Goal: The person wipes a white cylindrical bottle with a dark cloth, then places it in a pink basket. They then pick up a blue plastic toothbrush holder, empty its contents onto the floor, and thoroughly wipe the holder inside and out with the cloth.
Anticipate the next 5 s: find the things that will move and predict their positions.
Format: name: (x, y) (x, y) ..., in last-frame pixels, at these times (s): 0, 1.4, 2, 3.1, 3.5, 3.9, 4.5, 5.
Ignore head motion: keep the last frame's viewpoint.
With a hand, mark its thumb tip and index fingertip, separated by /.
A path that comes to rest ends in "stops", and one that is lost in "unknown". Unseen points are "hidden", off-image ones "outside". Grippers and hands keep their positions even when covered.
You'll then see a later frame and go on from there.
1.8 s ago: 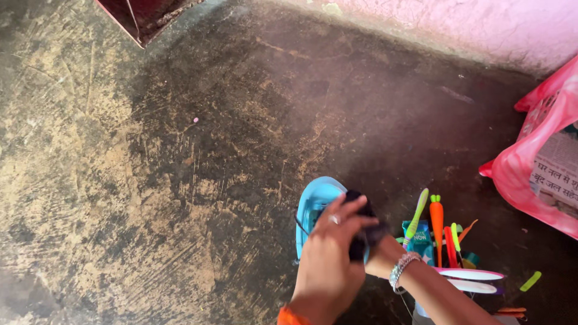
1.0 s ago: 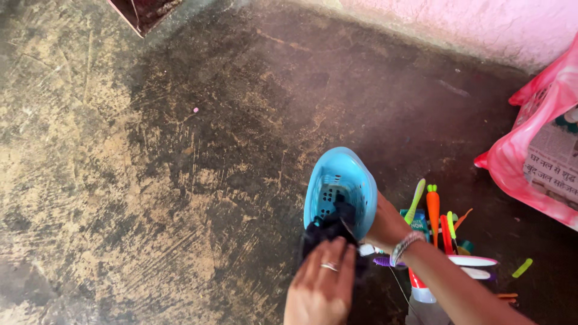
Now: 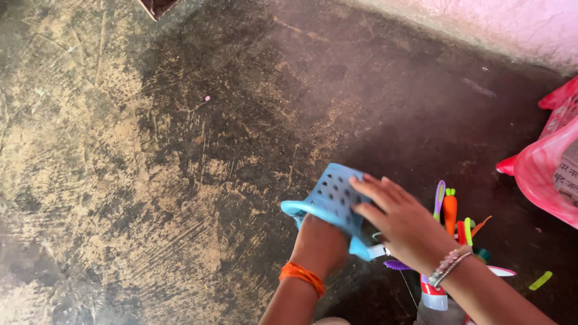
blue perforated plastic toothbrush holder: (332, 203) (328, 202) (328, 204) (324, 198) (322, 203) (321, 210) stops
dark cloth: hidden (289, 219) (287, 225) (294, 209) (292, 211) (293, 218) (321, 247) (315, 245)
left hand: (342, 237)/(345, 221) (322, 247)/(335, 230) (328, 235)/(334, 223) (293, 237)/(301, 211) (282, 239)/(294, 213) (282, 248)/(293, 226) (334, 282)/(334, 245) (314, 265)/(329, 240)
right hand: (384, 229)/(354, 206) (347, 222)/(306, 188) (344, 222)/(306, 186) (353, 217)/(306, 175) (351, 215)/(305, 180) (350, 215)/(306, 187) stops

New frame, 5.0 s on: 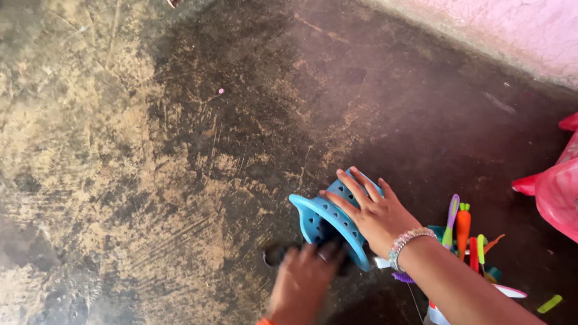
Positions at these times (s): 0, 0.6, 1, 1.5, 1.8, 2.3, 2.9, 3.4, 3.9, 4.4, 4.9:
blue perforated plastic toothbrush holder: (336, 215) (338, 220) (339, 198) (330, 199) (331, 197) (335, 198) (338, 218) (328, 217) (325, 199) (354, 204) (338, 237)
dark cloth: (327, 248) (337, 223) (293, 199) (293, 230) (290, 218) (291, 218) (311, 228) (304, 224) (353, 229) (372, 227) (317, 237)
left hand: (325, 269)/(342, 244) (337, 204)/(342, 193) (335, 213)/(344, 206) (330, 249)/(330, 223) (344, 211)/(347, 189) (326, 238)/(324, 209) (361, 234)/(360, 226) (351, 226)/(354, 217) (358, 258)/(369, 234) (399, 277)/(403, 257) (346, 250)/(346, 244)
right hand: (367, 222)/(322, 189) (345, 250)/(358, 184) (404, 241)/(389, 211) (324, 224)/(314, 186) (326, 222)/(313, 186) (334, 243)/(327, 184) (323, 199)/(331, 192) (314, 199)/(315, 181) (323, 169)/(325, 164) (372, 188)/(373, 177) (341, 219)/(328, 201)

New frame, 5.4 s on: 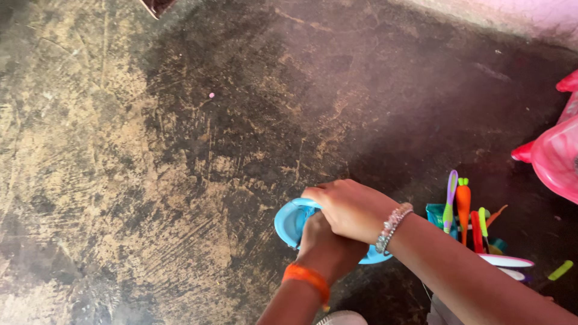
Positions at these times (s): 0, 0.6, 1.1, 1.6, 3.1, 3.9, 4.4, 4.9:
blue perforated plastic toothbrush holder: (325, 227) (329, 222) (343, 222) (344, 222) (350, 219) (330, 185) (358, 233) (356, 227)
dark cloth: (326, 231) (350, 235) (294, 210) (296, 212) (298, 184) (202, 200) (314, 193) (342, 187)
left hand: (355, 236)/(352, 239) (366, 253)/(363, 249) (271, 218)/(268, 199) (286, 220)/(273, 202) (313, 193)/(288, 185) (210, 186)/(196, 170) (321, 205)/(303, 179) (336, 203)/(321, 178)
right hand: (328, 214)/(309, 203) (328, 204)/(315, 188) (337, 196)/(329, 183) (339, 193)/(335, 182) (346, 187)/(341, 175) (371, 208)/(364, 199) (383, 221)/(367, 224) (361, 238)/(357, 182)

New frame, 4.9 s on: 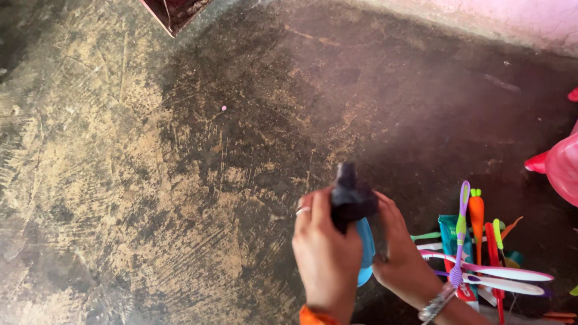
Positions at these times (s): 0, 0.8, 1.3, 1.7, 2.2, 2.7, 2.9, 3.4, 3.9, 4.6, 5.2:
blue perforated plastic toothbrush holder: (365, 240) (345, 219) (343, 222) (351, 232) (344, 233) (344, 233) (346, 233) (336, 215) (338, 216) (336, 210) (355, 226)
dark cloth: (350, 200) (359, 234) (354, 242) (348, 213) (292, 249) (453, 215) (450, 200) (357, 236) (362, 227) (360, 227) (400, 213)
left hand: (344, 217)/(329, 192) (353, 248)/(347, 213) (338, 252)/(331, 232) (332, 230)/(327, 215) (293, 257)/(268, 232) (334, 273)/(329, 215) (361, 283)/(328, 199) (359, 268)/(339, 197) (357, 257)/(345, 195) (362, 248)/(343, 196) (382, 264)/(339, 197)
right hand: (370, 252)/(365, 194) (350, 279)/(357, 208) (352, 280)/(354, 203) (354, 286)/(352, 207) (351, 285)/(387, 184) (422, 221)/(426, 192) (436, 203)/(442, 162) (354, 252)/(354, 216) (354, 261)/(364, 234) (346, 253)/(356, 205) (390, 222)/(397, 194)

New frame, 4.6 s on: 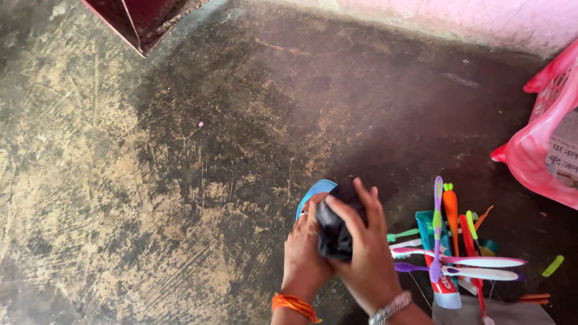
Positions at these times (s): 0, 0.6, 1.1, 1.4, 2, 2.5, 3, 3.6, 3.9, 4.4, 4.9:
blue perforated plastic toothbrush holder: (318, 209) (337, 224) (338, 219) (341, 219) (341, 218) (328, 209) (328, 208) (339, 214) (329, 219) stops
dark cloth: (340, 224) (375, 208) (390, 232) (424, 244) (402, 201) (350, 234) (347, 234) (393, 267) (342, 196) (346, 189) (352, 201)
left hand: (344, 245)/(323, 196) (364, 258)/(319, 197) (367, 254)/(321, 196) (368, 254)/(322, 195) (367, 253)/(320, 195) (333, 229)/(322, 191) (334, 227)/(321, 193) (352, 242)/(318, 192) (357, 246)/(317, 191) (354, 240)/(314, 191) (360, 250)/(319, 195)
right hand: (329, 250)/(333, 203) (366, 217)/(372, 190) (386, 251)/(374, 227) (421, 263)/(426, 243) (395, 230)/(385, 191) (332, 268)/(334, 236) (334, 263)/(331, 237) (378, 264)/(378, 240) (329, 213)/(347, 177) (341, 214)/(346, 174) (353, 221)/(352, 183)

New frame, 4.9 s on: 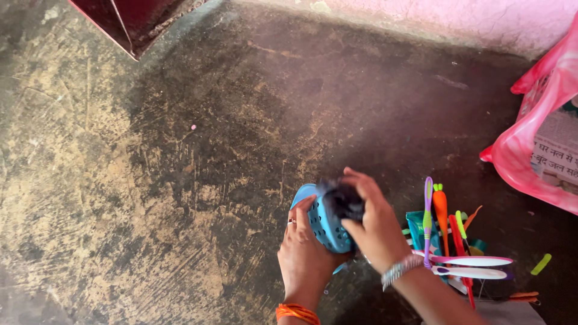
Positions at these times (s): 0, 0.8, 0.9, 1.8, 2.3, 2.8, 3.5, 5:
blue perforated plastic toothbrush holder: (325, 221) (313, 215) (308, 214) (308, 214) (315, 225) (353, 237) (347, 237) (335, 240)
dark cloth: (343, 203) (405, 225) (394, 234) (259, 244) (286, 213) (328, 216) (323, 230) (288, 245)
left hand: (352, 251)/(311, 197) (306, 241)/(286, 193) (324, 238)/(305, 197) (258, 225)/(242, 223) (297, 213)/(294, 195) (334, 236)/(330, 211) (341, 232)/(314, 215) (296, 237)/(285, 237)
right hand: (344, 223)/(343, 185) (404, 239)/(405, 193) (393, 247)/(387, 200) (325, 282)/(317, 206) (326, 258)/(325, 192) (356, 276)/(376, 212) (349, 274)/(358, 208) (351, 282)/(363, 210)

